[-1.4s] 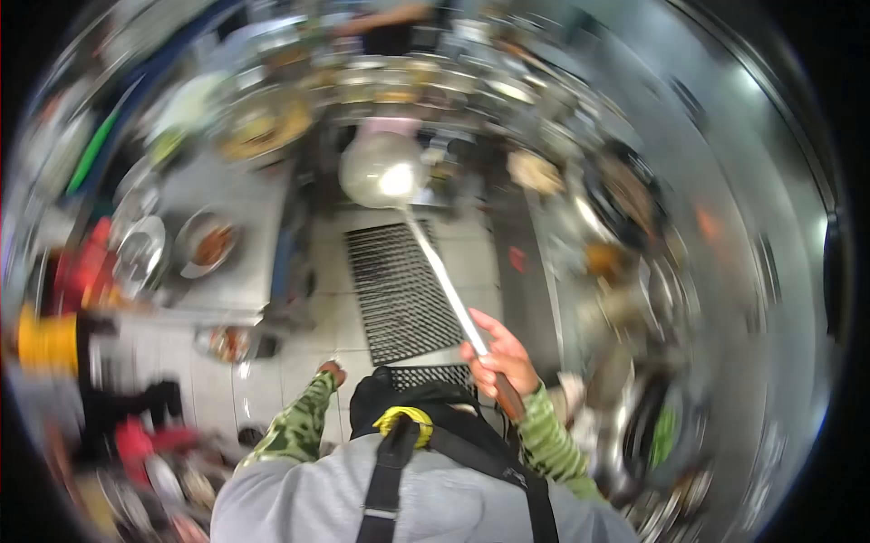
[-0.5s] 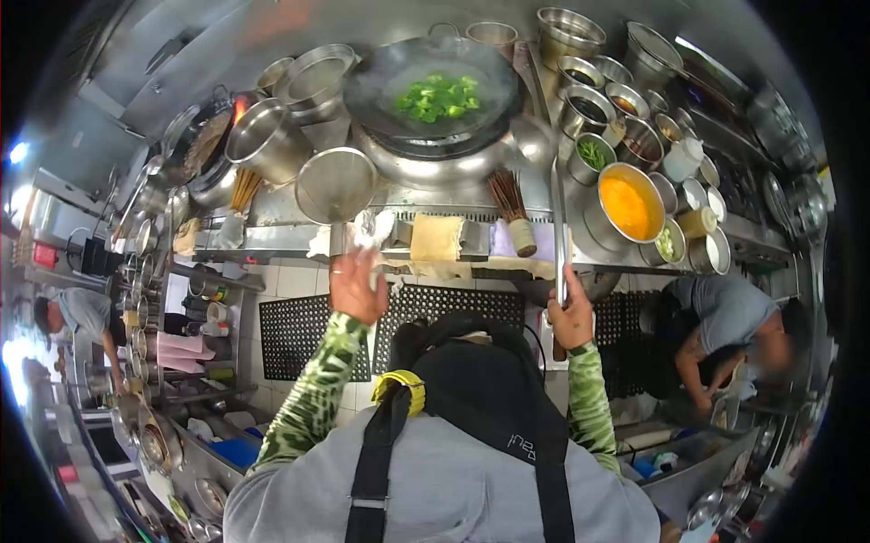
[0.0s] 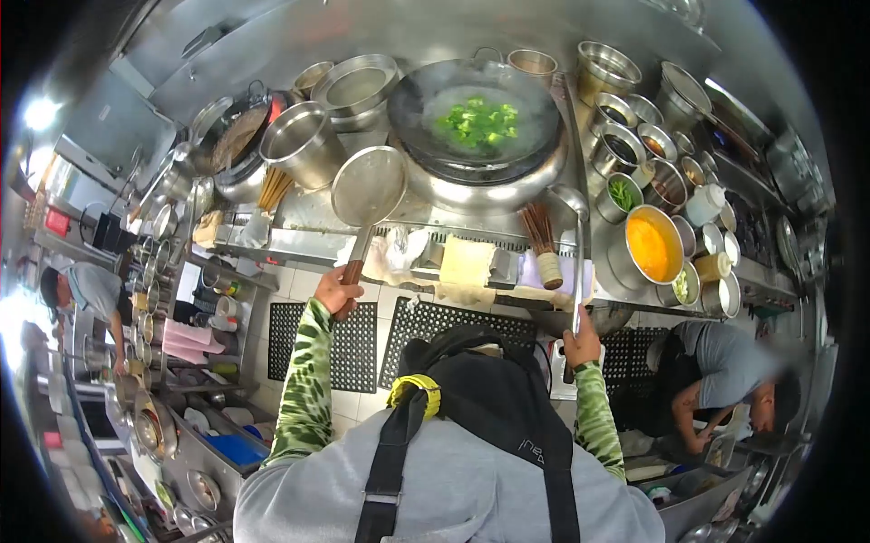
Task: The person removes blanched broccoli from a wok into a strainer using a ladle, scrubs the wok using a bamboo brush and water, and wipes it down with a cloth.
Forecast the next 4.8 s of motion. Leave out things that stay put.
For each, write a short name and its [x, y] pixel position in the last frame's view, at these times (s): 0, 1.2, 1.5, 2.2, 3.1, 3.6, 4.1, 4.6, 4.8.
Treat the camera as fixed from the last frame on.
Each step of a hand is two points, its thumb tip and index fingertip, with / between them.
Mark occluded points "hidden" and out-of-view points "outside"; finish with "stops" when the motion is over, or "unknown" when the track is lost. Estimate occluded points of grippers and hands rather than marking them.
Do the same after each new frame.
long steel ladle with wooden grip: [579, 251] [573, 287] stops
mesh strainer with wooden handle: [368, 189] [383, 203] stops
left hand: [361, 290]/[358, 274] [460, 186]/[462, 159] [463, 185]/[460, 160] unknown
right hand: [570, 331]/[584, 303] [533, 431]/[536, 433] [517, 441]/[513, 442] [541, 409]/[545, 408] [554, 417]/[555, 418] [553, 412]/[554, 414] [552, 426]/[552, 426] [550, 421]/[551, 419] [549, 420]/[550, 419]

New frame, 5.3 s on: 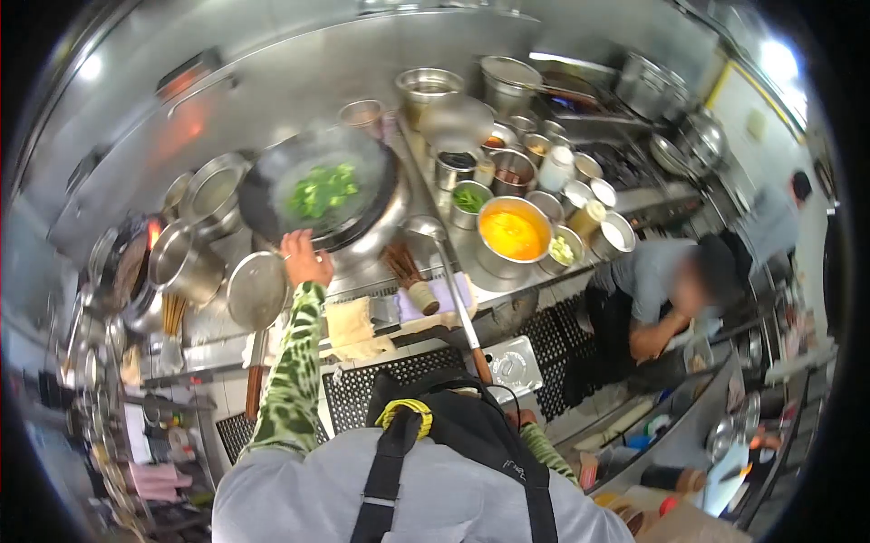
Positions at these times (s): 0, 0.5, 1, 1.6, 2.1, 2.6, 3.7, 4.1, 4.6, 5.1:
long steel ladle with wooden grip: [455, 296] [455, 296] [455, 296] [455, 296] [455, 296] [455, 296] [455, 296] [455, 296] [455, 296] [431, 274]
right hand: [503, 414]/[510, 420] [510, 410]/[510, 416] [506, 413]/[507, 417] [503, 415]/[508, 417] [497, 415]/[499, 419] [524, 385]/[525, 391] [600, 207]/[617, 198] [596, 213]/[620, 207] [501, 267]/[502, 258] [419, 312]/[416, 300]

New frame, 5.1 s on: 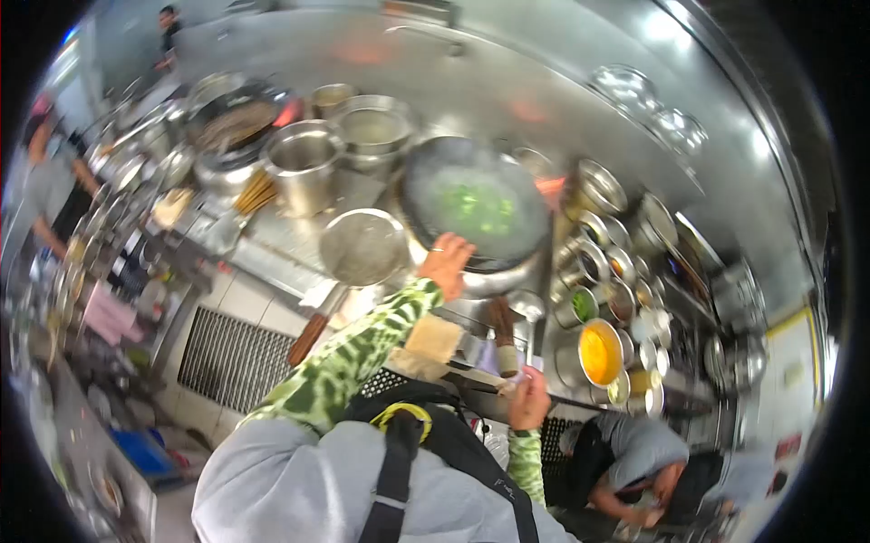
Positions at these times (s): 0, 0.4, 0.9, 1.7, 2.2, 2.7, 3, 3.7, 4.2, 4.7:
long steel ladle with wooden grip: [529, 346] [531, 361] [557, 300] [516, 228] [523, 266] [510, 251] [503, 233] [502, 255] stops
left hand: [456, 276]/[469, 246] [456, 279]/[467, 247] [460, 283]/[473, 247] [404, 366]/[395, 356] [414, 385]/[408, 382] [398, 387]/[392, 388] [399, 384]/[392, 391] [443, 375]/[440, 382] [441, 364]/[451, 366] [436, 366]/[441, 364]
right hand: [526, 378]/[529, 368] [514, 422]/[523, 418] [576, 382]/[586, 365] [508, 268]/[518, 257] [549, 348]/[555, 313] [505, 301]/[515, 275] [503, 293]/[511, 264] [461, 346]/[463, 333] [434, 380]/[434, 367] [428, 374]/[432, 363]

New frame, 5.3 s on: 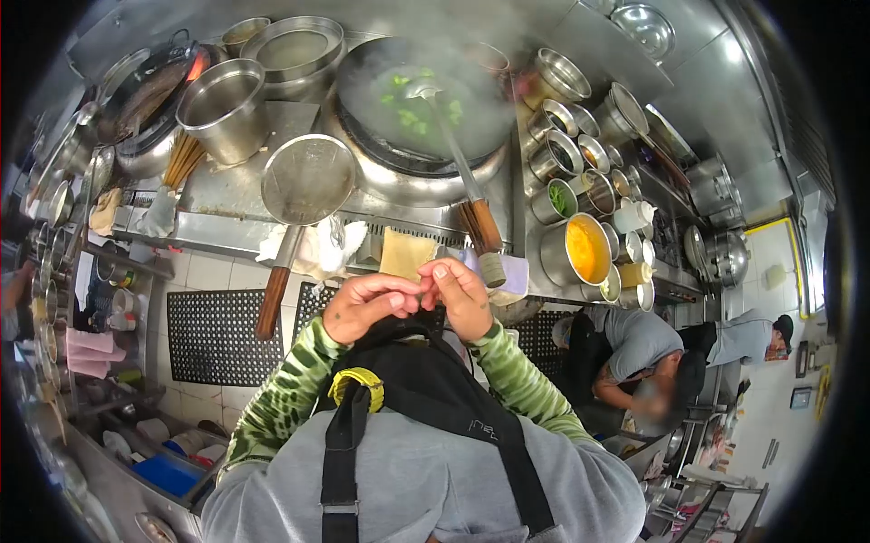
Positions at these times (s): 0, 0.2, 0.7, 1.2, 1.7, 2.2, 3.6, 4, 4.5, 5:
left hand: [398, 298]/[413, 286] [412, 299]/[435, 283] [417, 310]/[441, 286] [426, 317]/[451, 291] [437, 326]/[458, 297] [432, 324]/[453, 297] [420, 306]/[443, 295] [429, 315]/[452, 297] [420, 310]/[440, 301] [419, 310]/[415, 309]
right hand: [441, 267]/[423, 275] [443, 270]/[429, 277] [452, 275]/[442, 277] [460, 281]/[449, 283] [469, 285]/[454, 290] [463, 286]/[448, 288] [451, 286]/[444, 290] [460, 288]/[452, 290] [447, 293]/[441, 295] [463, 254]/[464, 239]

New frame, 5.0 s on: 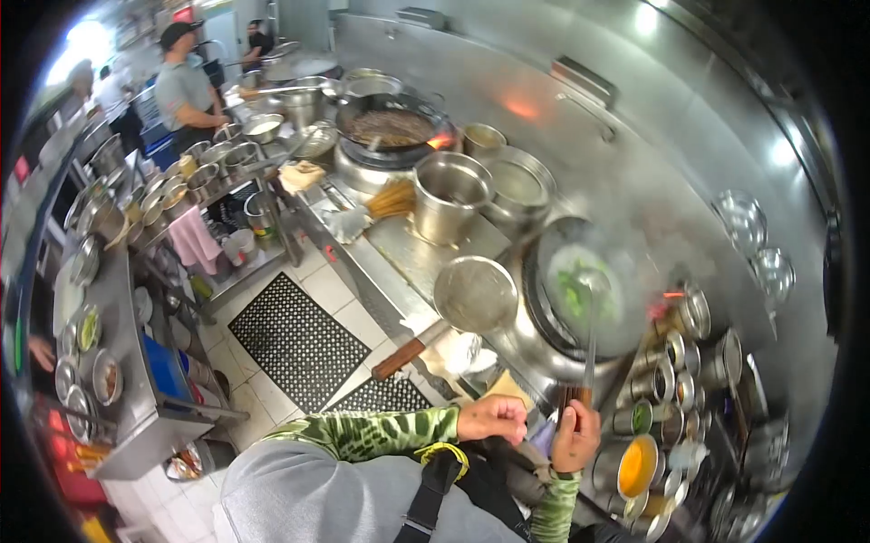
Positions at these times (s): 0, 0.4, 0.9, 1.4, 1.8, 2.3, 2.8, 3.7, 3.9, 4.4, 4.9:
long steel ladle with wooden grip: [591, 342] [593, 341] [612, 360] [627, 355] [630, 330] [622, 351] [613, 346] [627, 412] [605, 436] [578, 448] [580, 450]
left hand: [520, 431]/[517, 429] [465, 379]/[462, 344] [407, 379]/[404, 343] [500, 459]/[510, 440] [379, 389]/[333, 266] [428, 439]/[429, 417] [447, 446]/[456, 428] [450, 425]/[450, 409] [402, 370]/[400, 356] [420, 376]/[418, 375] [396, 384]/[399, 388]
right hand: [566, 413]/[572, 404] [571, 397]/[589, 376] [591, 420]/[606, 394] [611, 422]/[627, 392] [616, 381]/[630, 359] [603, 387]/[616, 370] [592, 408]/[607, 383] [588, 467]/[594, 458] [559, 493]/[567, 486] [540, 490]/[548, 488] [530, 462]/[526, 457]

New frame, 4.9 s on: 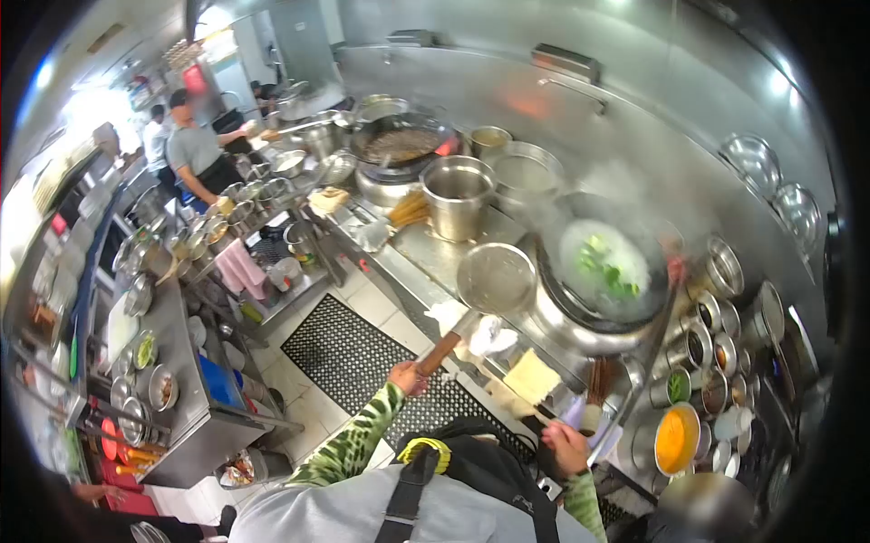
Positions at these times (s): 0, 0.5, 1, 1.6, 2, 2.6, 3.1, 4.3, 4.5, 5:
left hand: [419, 362]/[424, 368] [438, 410]/[436, 405] [499, 402]/[493, 398] [494, 353]/[499, 321] [500, 327]/[500, 320] [487, 310]/[523, 322] [479, 312]/[519, 326] [502, 357]/[498, 349] [500, 367]/[495, 350] [494, 360]/[490, 362]
right hand: [553, 431]/[551, 427] [517, 422]/[521, 426] [503, 419]/[498, 422] [528, 432]/[530, 433] [527, 435]/[530, 439] [532, 431]/[546, 430] [533, 435]/[543, 437] [485, 375]/[501, 347] [482, 379]/[494, 359] [514, 382]/[516, 367]

